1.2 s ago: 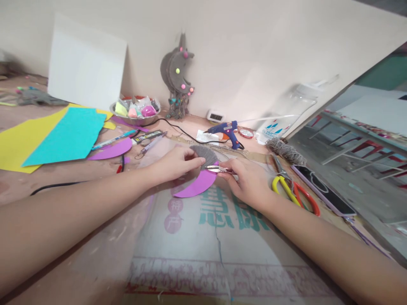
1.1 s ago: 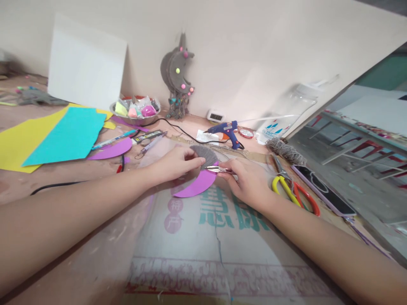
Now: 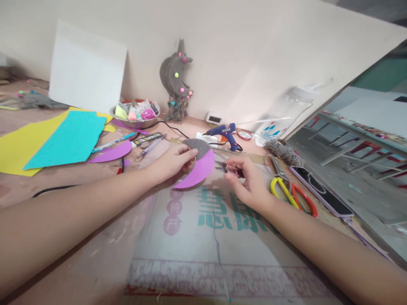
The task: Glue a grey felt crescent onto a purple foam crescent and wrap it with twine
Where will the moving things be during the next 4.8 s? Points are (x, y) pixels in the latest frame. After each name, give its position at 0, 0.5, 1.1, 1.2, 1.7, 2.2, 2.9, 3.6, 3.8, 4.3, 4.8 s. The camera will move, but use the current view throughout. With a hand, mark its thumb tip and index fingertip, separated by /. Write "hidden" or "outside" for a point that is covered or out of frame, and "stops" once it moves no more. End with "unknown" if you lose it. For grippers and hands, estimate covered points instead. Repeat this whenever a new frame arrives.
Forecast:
purple and grey crescent: (202, 164) (203, 162) (208, 171) (208, 171) (208, 173) (208, 172) (206, 176) (206, 178) stops
pink thread snips: (230, 169) (217, 195) (217, 195) (217, 195) (217, 195) (210, 197) (218, 181) (220, 175) (214, 175) stops
left hand: (200, 151)/(192, 164) (201, 152)/(193, 161) (206, 162)/(198, 170) (205, 162)/(198, 170) (205, 156)/(194, 169) (204, 156)/(192, 169) (203, 162)/(194, 175) stops
right hand: (225, 174)/(225, 164) (216, 171)/(212, 171) (214, 169)/(218, 179) (214, 169)/(218, 180) (215, 170)/(217, 181) (217, 203)/(215, 202) (214, 189)/(215, 174) (220, 178)/(213, 163) (221, 178)/(211, 167) stops

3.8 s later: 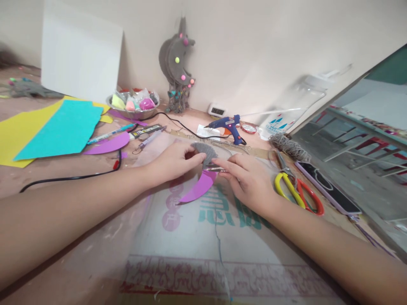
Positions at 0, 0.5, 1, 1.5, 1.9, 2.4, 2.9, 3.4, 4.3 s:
purple and grey crescent: (207, 173) (207, 174) (207, 175) (207, 176) (209, 169) (213, 165) (211, 165) (210, 162) (210, 160)
pink thread snips: (217, 169) (216, 168) (216, 170) (226, 166) (235, 163) stops
right hand: (224, 172)/(214, 161) (223, 173)/(215, 163) (222, 174)/(215, 164) (222, 177)/(214, 166) (222, 169)/(222, 162) (220, 164)/(224, 175) (219, 163)/(221, 174) (219, 163)/(221, 174) (219, 163)/(218, 170)

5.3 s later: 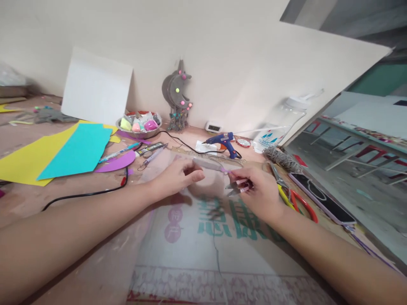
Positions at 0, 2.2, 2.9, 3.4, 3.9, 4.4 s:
purple and grey crescent: (210, 166) (210, 170) (204, 157) (203, 160) stops
pink thread snips: (239, 186) (210, 198) stops
blue hot glue gun: (223, 139) (224, 137) (238, 172) (232, 175) stops
left hand: (206, 171)/(200, 178) (200, 161)/(191, 173) (195, 156)/(190, 167) stops
right hand: (232, 179)/(230, 178) (220, 144)/(219, 144) (226, 177)/(226, 181) (221, 180)/(224, 179) (219, 181)/(223, 180) (219, 182)/(224, 183)

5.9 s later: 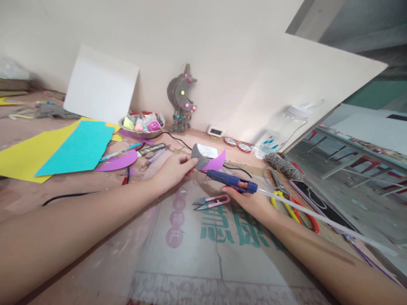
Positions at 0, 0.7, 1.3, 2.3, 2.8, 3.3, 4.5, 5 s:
blue hot glue gun: (233, 181) (233, 182) (234, 181) (238, 178) (240, 175) (242, 173) (240, 177) (266, 147)
right hand: (222, 186)/(230, 189) (222, 186)/(227, 189) (223, 185)/(227, 187) (227, 180)/(227, 178) (229, 178)/(228, 174) (230, 175)/(230, 171) (229, 180)/(229, 177) (258, 148)/(248, 153)

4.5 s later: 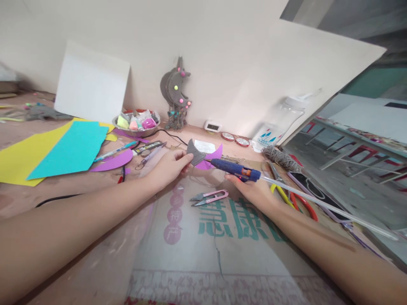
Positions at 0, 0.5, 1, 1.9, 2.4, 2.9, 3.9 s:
purple and grey crescent: (203, 158) (206, 161) (207, 159) (204, 157) (204, 156) (206, 168) (210, 174)
blue hot glue gun: (237, 170) (262, 139) (219, 139) stops
strand of grey twine: (221, 181) (221, 181) (221, 181) (221, 181) (195, 175) (204, 176) (213, 167)
left hand: (196, 154)/(188, 165) (196, 156)/(188, 167) (197, 154)/(191, 166) (195, 152)/(190, 163) (196, 153)/(191, 163) (197, 165)/(200, 163) (205, 180)/(205, 176)
right hand: (226, 174)/(226, 171) (254, 140)/(244, 146) (216, 144)/(219, 144) (232, 149)/(234, 154) (202, 183)/(200, 187) (211, 174)/(204, 175) (219, 166)/(215, 169)

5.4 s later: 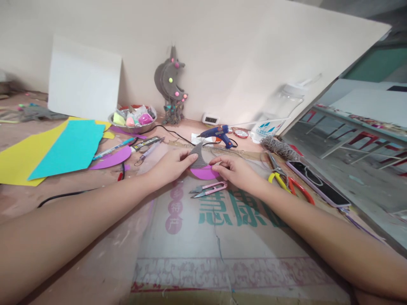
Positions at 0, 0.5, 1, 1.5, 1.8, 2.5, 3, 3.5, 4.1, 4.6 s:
purple and grey crescent: (202, 168) (202, 169) (204, 170) (205, 171) (205, 170) (205, 158) (210, 158) stops
strand of grey twine: (212, 164) (214, 163) (216, 159) (218, 158) (221, 154) (220, 152) hidden hidden hidden hidden
left hand: (199, 156)/(192, 166) (199, 156)/(191, 166) (200, 157)/(192, 167) (201, 158)/(193, 167) (200, 156)/(192, 166) (198, 151)/(199, 153) (196, 161)/(203, 151) (198, 162)/(203, 156) stops
right hand: (214, 167)/(211, 168) (216, 162)/(217, 165) (219, 158)/(219, 162) (222, 154)/(225, 157) (224, 151)/(222, 153) (221, 153)/(225, 162) (225, 150)/(228, 159) stops

